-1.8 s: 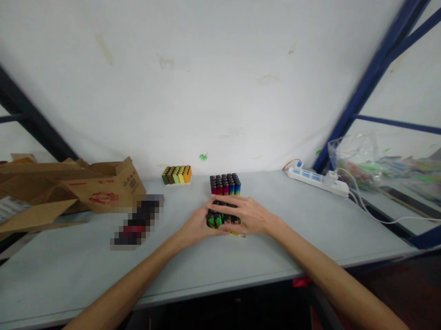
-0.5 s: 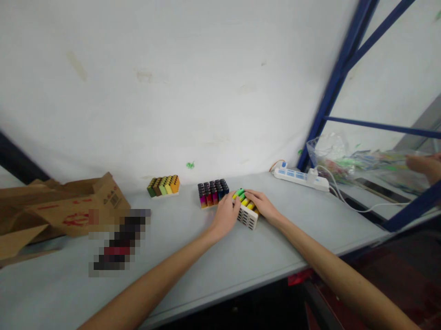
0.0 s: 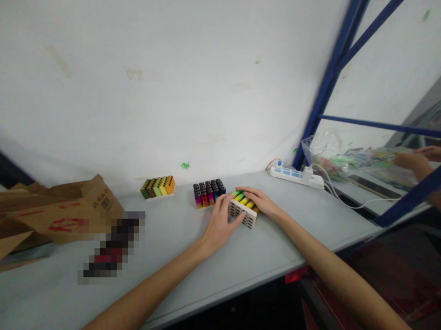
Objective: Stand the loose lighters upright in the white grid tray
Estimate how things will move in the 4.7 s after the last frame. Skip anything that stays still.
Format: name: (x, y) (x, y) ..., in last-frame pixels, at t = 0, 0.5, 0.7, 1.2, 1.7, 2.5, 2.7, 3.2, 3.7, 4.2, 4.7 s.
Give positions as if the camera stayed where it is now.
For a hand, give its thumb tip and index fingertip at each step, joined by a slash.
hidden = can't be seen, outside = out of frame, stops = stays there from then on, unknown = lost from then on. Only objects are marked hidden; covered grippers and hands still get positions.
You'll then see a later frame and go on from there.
white grid tray: (243, 214) (244, 209) (246, 202) (251, 192) (248, 193) (246, 204) (244, 205) (241, 208) (238, 210) (241, 206) (241, 207)
bunch of green, blue and gold lighters: (245, 200) (248, 196) (251, 194) (255, 199) (258, 204) (261, 208) (259, 208) (253, 206) (250, 203) (257, 203) (258, 203)
left hand: (243, 212)/(237, 196) (256, 222)/(239, 190) (256, 216)/(243, 182) (259, 205)/(248, 177) (256, 206)/(247, 178) (254, 214)/(247, 191) (252, 216)/(245, 193) (250, 221)/(243, 197) (246, 223)/(239, 197) (251, 222)/(243, 195) (252, 222)/(243, 195)
right hand: (244, 194)/(236, 190) (249, 191)/(242, 188) (250, 189)/(244, 187) (254, 186)/(251, 191) unknown

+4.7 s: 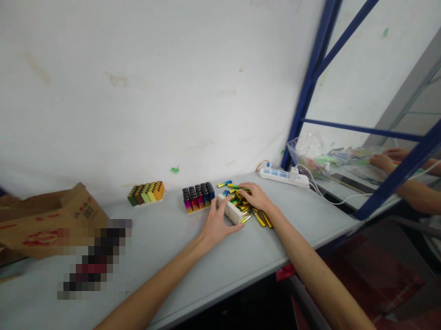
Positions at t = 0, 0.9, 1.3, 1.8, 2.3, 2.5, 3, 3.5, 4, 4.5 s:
white grid tray: (231, 210) (230, 210) (226, 216) (197, 233) (205, 231) (191, 238) (179, 235) (170, 208) (165, 210) (165, 210)
white grid tray: (199, 210) (199, 210) (199, 210) (199, 210) (199, 210) (199, 210) (199, 210) (199, 210) (201, 226) (198, 230)
bunch of green, blue and gold lighters: (248, 205) (250, 195) (252, 197) (250, 198) (252, 201) (248, 199) (247, 202) stops
bunch of pink, red and blue metallic lighters: (198, 197) (198, 197) (198, 197) (198, 197) (198, 197) (198, 197) (198, 197) (198, 197) (200, 212) (201, 216)
left hand: (241, 224)/(233, 198) (241, 224)/(230, 194) (236, 229)/(227, 203) (206, 242)/(196, 225) (215, 247)/(207, 221) (201, 250)/(193, 226) (171, 256)/(170, 237) (165, 219)/(164, 215) (195, 235)/(183, 205) (200, 230)/(196, 217)
right hand: (239, 190)/(235, 188) (234, 214)/(222, 205) (231, 207)/(224, 201) (230, 206)/(224, 202) (216, 223)/(212, 221) (231, 208)/(226, 206) (239, 198)/(236, 197) (197, 209)/(191, 182) (192, 223)/(194, 199) (192, 207)/(209, 218)

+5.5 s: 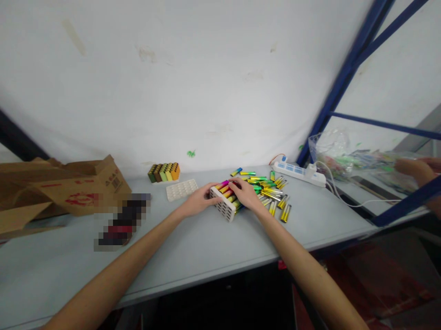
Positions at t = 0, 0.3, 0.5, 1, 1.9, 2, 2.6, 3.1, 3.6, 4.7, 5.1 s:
bunch of pink, red and blue metallic lighters: (229, 194) (229, 194) (232, 195) (234, 192) (235, 195) (236, 195) (235, 196) (236, 197) (237, 197) (241, 193) (243, 193)
left hand: (222, 200)/(222, 185) (226, 205)/(219, 183) (236, 215)/(219, 181) stops
right hand: (229, 183)/(227, 182) (232, 184)/(227, 181) (234, 184)/(226, 179) (225, 188)/(222, 183) (234, 180)/(232, 181) (235, 179)/(233, 182) (239, 176)/(235, 185) (226, 189)/(220, 186) stops

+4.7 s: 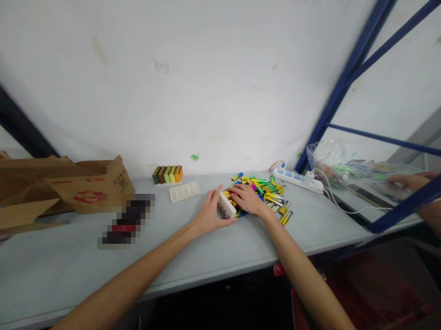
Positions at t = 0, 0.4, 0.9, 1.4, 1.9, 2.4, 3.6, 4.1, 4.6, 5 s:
white grid tray: (227, 205) (226, 204) (227, 205) (226, 204) (223, 203) (222, 204) (218, 203) (208, 202) (208, 202) (182, 213)
bunch of pink, red and blue metallic lighters: (242, 197) (244, 196) (245, 197) (250, 195) stops
left hand: (236, 219)/(224, 184) (236, 219)/(224, 184) (235, 219)/(224, 185) (234, 218)/(224, 184) (233, 218)/(224, 184) (232, 219)/(224, 185) (227, 218)/(222, 188) (216, 218)/(214, 191) (215, 219)/(214, 192) (193, 224)/(180, 206)
right hand: (231, 194)/(226, 191) (229, 195)/(224, 190) (229, 196)/(226, 189) (227, 199)/(221, 195) (225, 203)/(218, 197) (224, 205)/(216, 201) (222, 206)/(217, 203) (222, 205)/(218, 201) (220, 206)/(217, 202) (222, 202)/(219, 201)

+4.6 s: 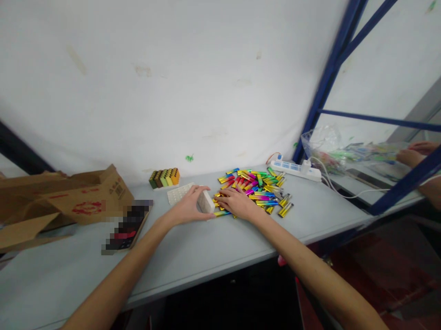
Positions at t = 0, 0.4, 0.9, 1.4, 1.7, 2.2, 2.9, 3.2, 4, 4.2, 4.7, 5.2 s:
white grid tray: (180, 193) (180, 193) (180, 193) (184, 194) (178, 192) (187, 218) (187, 212) (190, 197) (192, 201) stops
white grid tray: (206, 202) (181, 215) (188, 220) (185, 223) (188, 219) (189, 224) (188, 217) (192, 203) (194, 207) stops
red and gold lighter: hidden hidden hidden hidden hidden hidden hidden (242, 196) (219, 173) (216, 185) (220, 186) (216, 182)
left hand: (214, 217)/(211, 192) (193, 225)/(178, 208) (180, 233)/(181, 222) (185, 202)/(183, 192) (180, 199)/(175, 190) (183, 232)/(183, 217) (184, 224)/(185, 212) (188, 209)/(187, 198) (188, 214)/(189, 203) (191, 215)/(189, 201) (192, 218)/(187, 202) (187, 220)/(181, 205)
right hand: (219, 204)/(215, 201) (220, 200)/(217, 199) (196, 223)/(194, 213) (193, 235)/(183, 212) (193, 231)/(184, 205) (212, 183)/(216, 185) (227, 185)/(228, 186) (241, 199)/(241, 197) (218, 169)/(218, 171) (214, 173)/(212, 179) (211, 184)/(221, 194) (209, 184)/(211, 186)

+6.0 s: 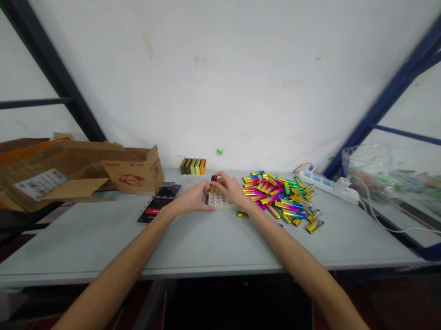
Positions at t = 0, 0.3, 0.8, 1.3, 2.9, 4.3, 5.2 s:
magenta and gold lighter: hidden hidden hidden (254, 199) hidden (213, 188) (212, 187)
right hand: (211, 183)/(212, 179) (211, 189)/(209, 183) (255, 204)/(255, 204) (257, 203)/(258, 206) unknown

